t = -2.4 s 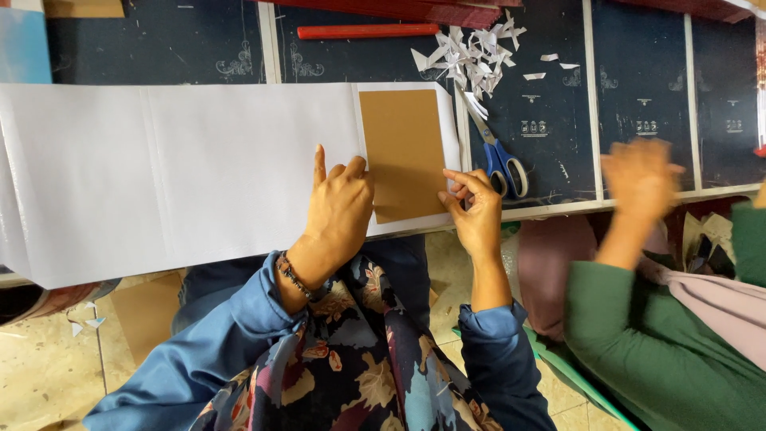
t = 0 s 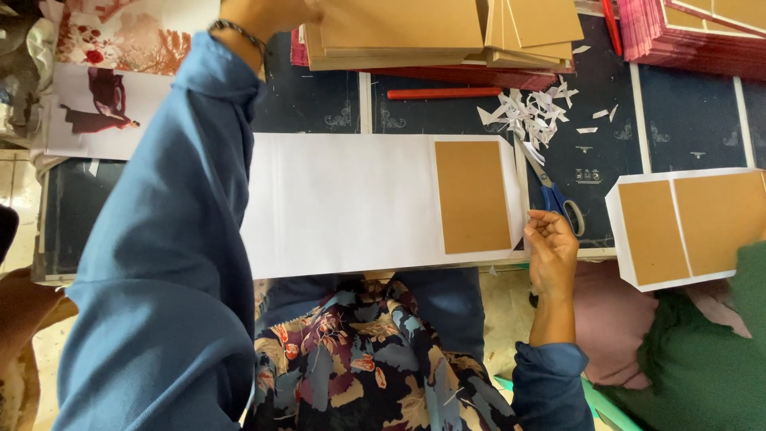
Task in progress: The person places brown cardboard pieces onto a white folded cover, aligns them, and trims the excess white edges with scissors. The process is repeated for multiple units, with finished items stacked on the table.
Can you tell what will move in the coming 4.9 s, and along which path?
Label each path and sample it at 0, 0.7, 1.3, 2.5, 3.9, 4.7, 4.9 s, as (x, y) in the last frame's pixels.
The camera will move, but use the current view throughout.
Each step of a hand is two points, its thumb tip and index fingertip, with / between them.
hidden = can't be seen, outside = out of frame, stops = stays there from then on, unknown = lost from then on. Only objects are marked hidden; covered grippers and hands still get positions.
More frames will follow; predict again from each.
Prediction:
large brown cardboard panel: (395, 22) (380, 92) (359, 194) (348, 198) (355, 200) stops
left hand: (329, 1)/outside (290, 141)/(270, 113) (272, 249)/(274, 222) (277, 244)/(275, 222) (274, 246)/(281, 225) (280, 253)/(286, 224) (282, 245)/(288, 226)
right hand: (524, 227)/(534, 211) (504, 216)/(504, 194) (437, 230)/(449, 202) (434, 232)/(433, 205) (440, 231)/(436, 206) (440, 228)/(438, 197) (441, 227)/(439, 197)

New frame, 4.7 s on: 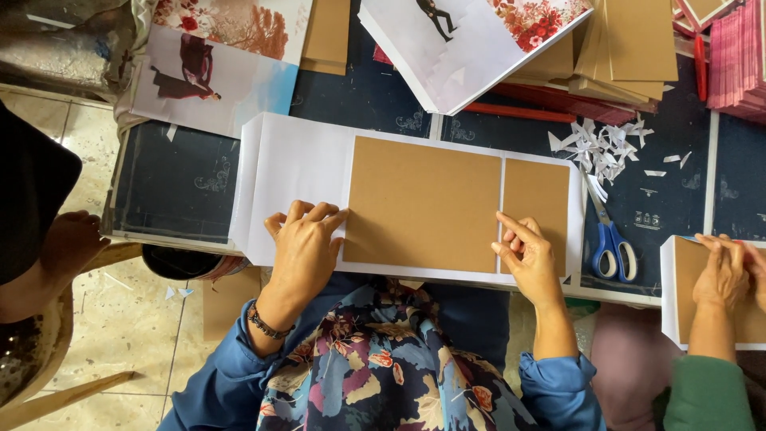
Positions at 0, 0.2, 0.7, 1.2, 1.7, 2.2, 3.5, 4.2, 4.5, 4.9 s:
small brown cardboard panel: hidden hidden hidden (630, 54) (655, 84) (338, 180) (304, 188) stops
left hand: (334, 245)/(345, 217) (338, 237)/(346, 219) (416, 89)/(427, 58) (347, 157)/(347, 140) (286, 208)/(289, 189) (288, 234)/(284, 207) (260, 230)/(252, 205) (259, 229)/(255, 206) (258, 230)/(253, 205) (249, 228)/(253, 204)
right hand: (493, 246)/(498, 215) (494, 245)/(499, 215) (508, 236)/(513, 215) (654, 70)/(692, 62) (677, 132)/(705, 124) (376, 241)/(380, 216) (335, 238)/(342, 218) (335, 237)/(340, 209) (336, 238)/(340, 210) (347, 230)/(344, 208)

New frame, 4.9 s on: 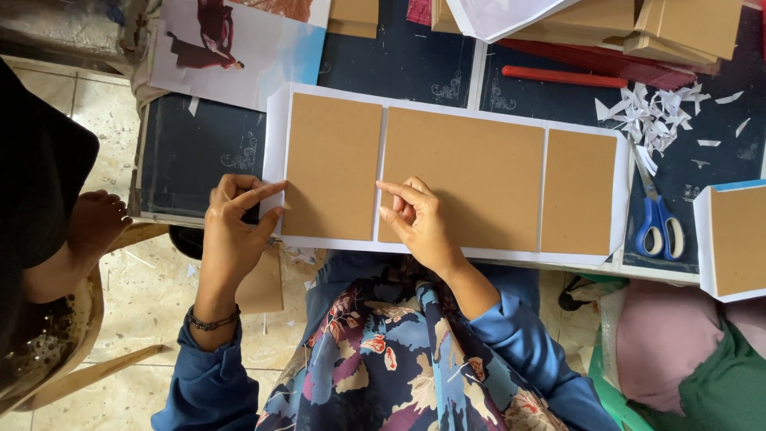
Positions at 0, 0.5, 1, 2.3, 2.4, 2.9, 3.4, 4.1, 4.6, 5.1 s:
small brown cardboard panel: (332, 168) (332, 168) (332, 168) (336, 168) (338, 170) (313, 163) stops
blue-handled scissors: (653, 204) (653, 204) (653, 204) (653, 204) (653, 204) (653, 204) (657, 186) (665, 198) stops
red stick tool: (564, 77) (564, 77) (564, 77) (564, 77) (564, 77) (564, 77) (564, 77) (564, 77) (554, 85) (534, 151)
left hand: (279, 210)/(282, 185) (278, 220)/(284, 186) (276, 220)/(284, 185) (282, 220)/(290, 186) (285, 221)/(291, 187) (277, 208)/(263, 169) (286, 192)/(254, 167) (272, 167)/(245, 131) (436, 279)/(461, 243) (423, 293)/(454, 251)
right hand: (379, 211)/(376, 187) (369, 222)/(374, 184) (369, 222)/(374, 183) (375, 222)/(378, 185) (376, 222)/(379, 184) (574, 185)/(567, 182) (644, 190)/(663, 185) (656, 162)/(651, 149) (567, 93)/(566, 75) (547, 161)/(539, 137)

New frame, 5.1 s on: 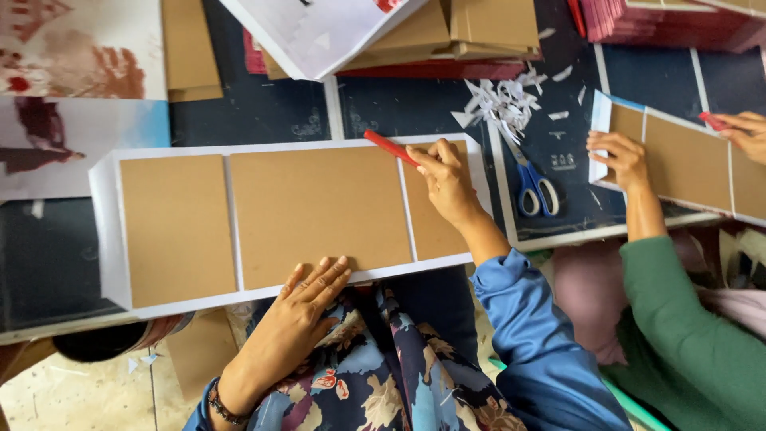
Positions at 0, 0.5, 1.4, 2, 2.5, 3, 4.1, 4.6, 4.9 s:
small brown cardboard panel: (436, 204) (436, 204) (436, 204) (436, 204) (436, 204) (436, 204) (448, 255) (447, 263) (440, 263)
large brown cardboard panel: (320, 217) (320, 217) (320, 217) (320, 217) (320, 217) (320, 217) (324, 236) (326, 232) (319, 230)
small brown cardboard panel: (178, 230) (178, 230) (178, 230) (178, 230) (178, 230) (178, 230) (202, 206) (210, 198) (204, 197)
blue-handled scissors: (527, 171) (527, 171) (527, 171) (533, 177) (534, 192) (545, 227) (539, 289) (534, 263) (531, 259)
red stick tool: (413, 159) (263, 243) (381, 115) stops
left hand: (335, 320)/(351, 272) (323, 331)/(332, 288) (383, 312)/(399, 316) (507, 134)/(523, 129) (512, 79)/(528, 75) (458, 266)/(472, 234) (437, 302)/(439, 297) (430, 312)/(432, 310) (422, 312)/(426, 312)
right hand: (427, 165)/(409, 147) (283, 249)/(255, 238) (473, 145)/(459, 133) (538, 199)/(546, 194) (534, 218)/(547, 209) (542, 263)/(558, 247) (547, 316)/(536, 322) (548, 286)/(528, 285) (547, 286)/(529, 284)

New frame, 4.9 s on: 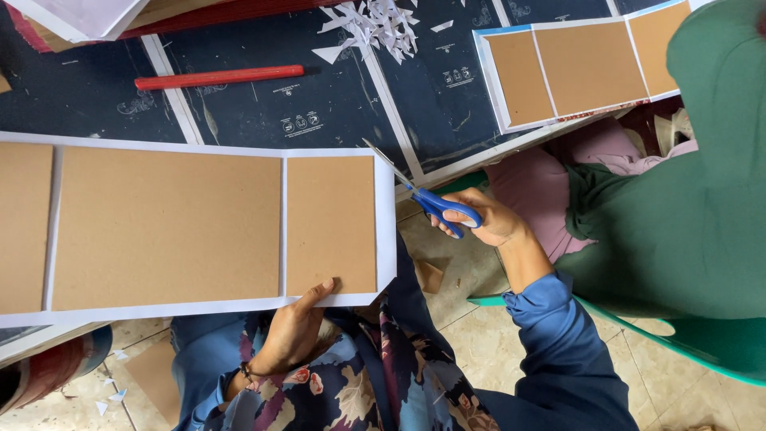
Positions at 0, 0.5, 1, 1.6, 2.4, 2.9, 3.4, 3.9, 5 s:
white paper cover: (144, 227) (143, 228) (139, 228) (140, 227) (169, 237) (165, 239) (170, 216) (175, 215) (185, 195)
small brown cardboard panel: (332, 225) (331, 226) (328, 227) (327, 221) (347, 179) (343, 194) (340, 124) (343, 112) (340, 111)
large brown cardboard panel: (168, 227) (167, 226) (164, 227) (164, 225) (194, 228) (196, 235) (212, 210) (217, 205) (214, 197)
small brown cardboard panel: (20, 227) (23, 226) (23, 227) (23, 227) (30, 258) (39, 239) (40, 243) (28, 266) hidden
blue-handled scissors: (419, 193) (417, 199) (406, 197) (413, 201) (433, 239) (439, 229) (437, 209) (414, 211) (415, 200)
left hand: (326, 283)/(337, 281) (321, 307)/(330, 280) (309, 311)/(327, 284) (325, 277)/(337, 275) (322, 163)/(309, 104) (317, 138)/(315, 127) (305, 87)/(312, 72) (305, 74)/(311, 61) (304, 74)/(307, 64)
right hand: (444, 217)/(432, 221) (435, 224)/(436, 230) (421, 222)/(425, 230) (414, 234)/(419, 230) (410, 265)/(401, 263) (400, 247)/(399, 243) (416, 243)/(407, 235) (397, 245)/(387, 248) (392, 238)/(390, 234)

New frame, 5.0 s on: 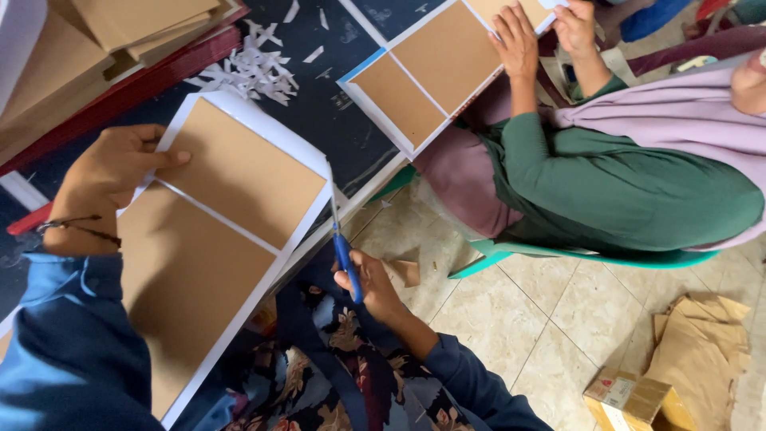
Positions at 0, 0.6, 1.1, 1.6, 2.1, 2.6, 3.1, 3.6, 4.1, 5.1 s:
white paper cover: (114, 317) (113, 328) (126, 322) (145, 308) (109, 357) (113, 347) (89, 365) (107, 346) (107, 343) (80, 370)
small brown cardboard panel: (242, 172) (239, 178) (246, 179) (264, 186) (250, 203) (250, 203) (250, 203) (250, 203) (250, 203) (240, 219)
large brown cardboard panel: (146, 305) (151, 310) (159, 303) (181, 295) (150, 311) (150, 311) (150, 311) (150, 311) (150, 311) (106, 347)
blue-handled scissors: (339, 237) (342, 237) (342, 238) (369, 156) (338, 137) (349, 144) stops
left hand: (187, 155)/(187, 143) (185, 159)/(185, 148) (194, 162)/(186, 147) (193, 161)/(184, 138) outside outside outside outside outside (255, 297)/(258, 260)
right hand: (336, 275)/(334, 271) (340, 277)/(337, 272) (341, 271)/(338, 271) (369, 185)/(381, 186) (317, 180)/(317, 164) outside outside outside outside (291, 211)/(301, 194)

